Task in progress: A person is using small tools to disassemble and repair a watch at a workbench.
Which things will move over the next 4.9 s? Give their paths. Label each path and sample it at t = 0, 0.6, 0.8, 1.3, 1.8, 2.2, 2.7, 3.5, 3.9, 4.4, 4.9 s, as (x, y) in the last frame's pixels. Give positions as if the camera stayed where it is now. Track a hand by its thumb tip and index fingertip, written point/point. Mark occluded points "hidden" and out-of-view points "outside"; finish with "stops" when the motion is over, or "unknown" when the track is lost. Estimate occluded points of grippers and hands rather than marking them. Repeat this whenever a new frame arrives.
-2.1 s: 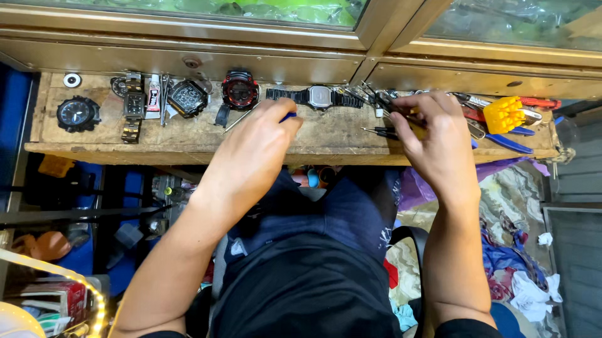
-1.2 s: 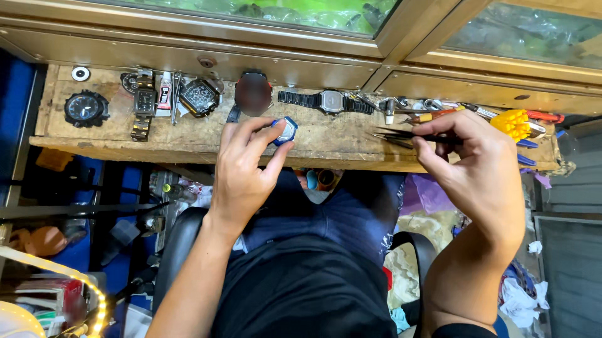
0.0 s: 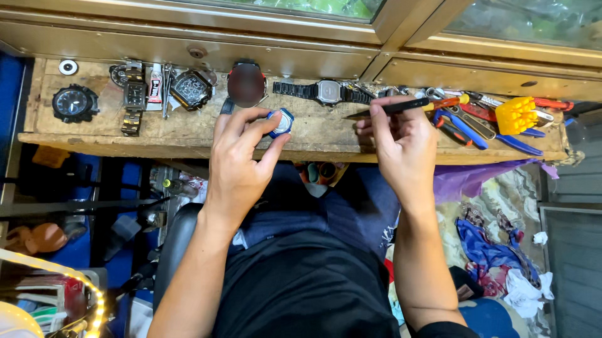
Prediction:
blue watch case: (279, 122) (280, 122) (280, 122) (282, 123) (282, 123) (282, 123) (282, 123) (299, 129) stops
black tweezers: (391, 109) (399, 105) (391, 107) (393, 107) (390, 111) (384, 117) (379, 122) (362, 128) (358, 129) stops
left hand: (287, 134)/(279, 120) (288, 133)/(280, 118) (288, 134)/(281, 119) (289, 134)/(281, 119) (291, 134)/(281, 120) (291, 134)/(281, 119) (292, 134)/(281, 120) (309, 139)/(303, 125) (310, 138)/(310, 119) stops
right hand: (375, 110)/(373, 105) (380, 103)/(378, 97) (377, 104)/(375, 101) (377, 103)/(376, 100) (373, 104)/(372, 102) (368, 110)/(370, 108) (364, 114)/(366, 111) (341, 124)/(344, 120) (335, 126)/(337, 123) stops

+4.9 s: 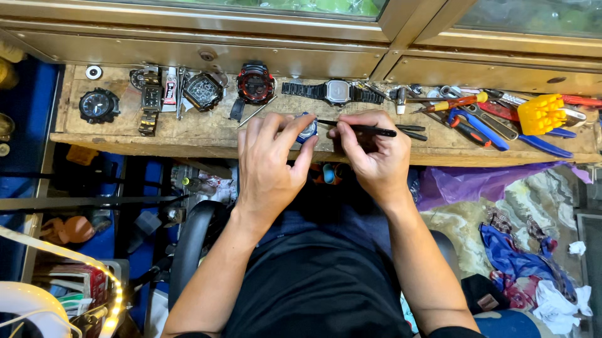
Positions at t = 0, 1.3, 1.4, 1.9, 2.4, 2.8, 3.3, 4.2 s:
black tweezers: (358, 128) (404, 111) (400, 113) (417, 123) stops
small black precision screwdriver: (415, 135) (415, 135) (415, 135) (398, 129) (408, 120) (347, 99) (326, 99) (316, 112)
right hand: (336, 124)/(339, 121) (399, 113)/(400, 108) (397, 115)/(397, 112) (411, 137)/(412, 133) (403, 124)/(407, 117) (342, 103)/(337, 96) (325, 98)/(321, 81) (316, 110)/(323, 102)

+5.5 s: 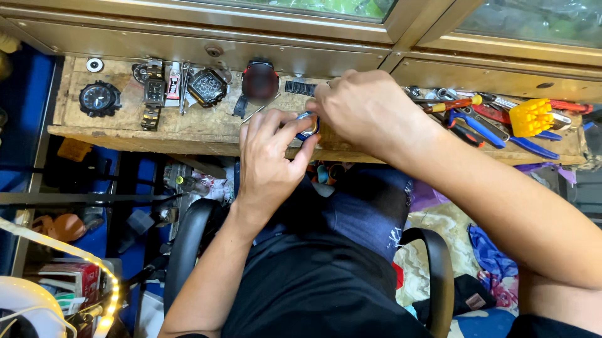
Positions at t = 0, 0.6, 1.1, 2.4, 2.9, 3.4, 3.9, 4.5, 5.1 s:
small black precision screwdriver: hidden hidden hidden (353, 122) (355, 120) (353, 122) (344, 122) (344, 119) (343, 110)
left hand: (317, 138)/(312, 125) (316, 138)/(314, 123) (320, 137)/(314, 124) (310, 133)/(305, 113) stops
right hand: (320, 101)/(333, 104) (318, 105)/(333, 101) (328, 106)/(340, 105) (342, 125)/(344, 116) (345, 123)/(342, 113) (333, 123)/(336, 115) (320, 124)/(318, 120) (318, 124)/(314, 122) (316, 125)/(313, 117)

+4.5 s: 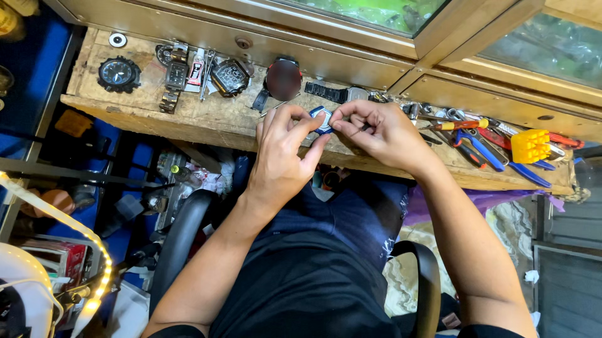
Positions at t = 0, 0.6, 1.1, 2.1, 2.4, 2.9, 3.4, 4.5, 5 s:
small black precision screwdriver: (363, 126) (364, 117) (364, 110) (378, 112) (367, 106) (358, 117) (355, 114) hidden hidden
left hand: (329, 136)/(323, 117) (329, 136)/(324, 118) (330, 136)/(325, 119) (331, 135)/(325, 118) (329, 136)/(327, 124) (332, 136)/(330, 127) stops
right hand: (337, 128)/(334, 125) (336, 128)/(333, 120) (333, 125)/(337, 120) (375, 118)/(370, 104) (372, 111)/(363, 99) (368, 109)/(354, 109) (362, 109)/(349, 111) (348, 118)/(349, 115) (346, 117)/(352, 110)

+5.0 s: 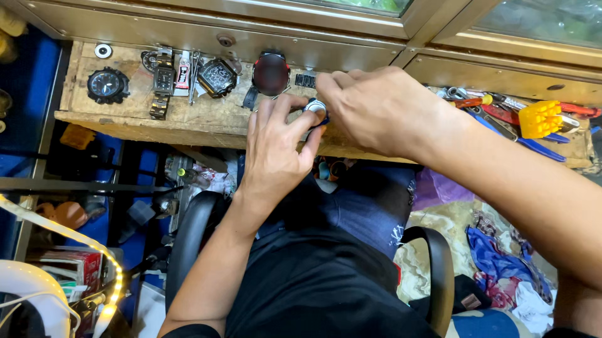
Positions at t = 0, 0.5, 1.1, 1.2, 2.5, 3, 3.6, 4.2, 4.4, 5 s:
blue watch case: (317, 112) (315, 112) (317, 113) (319, 113) (307, 109) (304, 110) stops
small black precision screwdriver: hidden hidden hidden (333, 106) (350, 79) (344, 76) (331, 73) (325, 72) (324, 72) (329, 67)
left hand: (318, 131)/(319, 119) (319, 130)/(320, 119) (321, 129)/(319, 120) (321, 130)/(319, 120) (305, 122)/(303, 106) (311, 120)/(305, 106) (312, 120)/(301, 107) (310, 121)/(299, 112) stops
right hand: (336, 106)/(340, 98) (328, 105)/(342, 98) (327, 109)/(352, 102) (333, 109)/(348, 98) (344, 101)/(337, 94) (332, 99)/(336, 95) (318, 106)/(317, 101) (316, 108)/(317, 103) stops

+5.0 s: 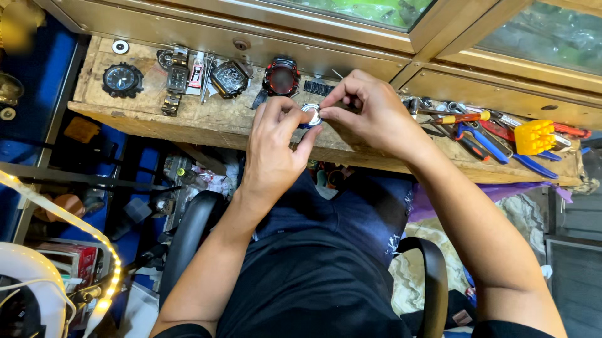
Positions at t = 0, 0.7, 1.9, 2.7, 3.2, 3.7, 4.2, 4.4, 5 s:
small black precision screwdriver: (340, 76) (361, 66) (347, 86) (339, 96) (343, 98) (345, 96) (343, 96) (338, 96) (334, 95)
left hand: (320, 127)/(309, 119) (320, 126)/(315, 113) (321, 125)/(321, 112) stops
right hand: (322, 115)/(326, 105) (374, 92)/(342, 81) (357, 86)/(347, 76) (345, 93)/(337, 87) (347, 93)/(340, 87) (347, 92)/(340, 85) (335, 96)/(338, 84) (323, 98)/(328, 85) (328, 96)/(324, 81)

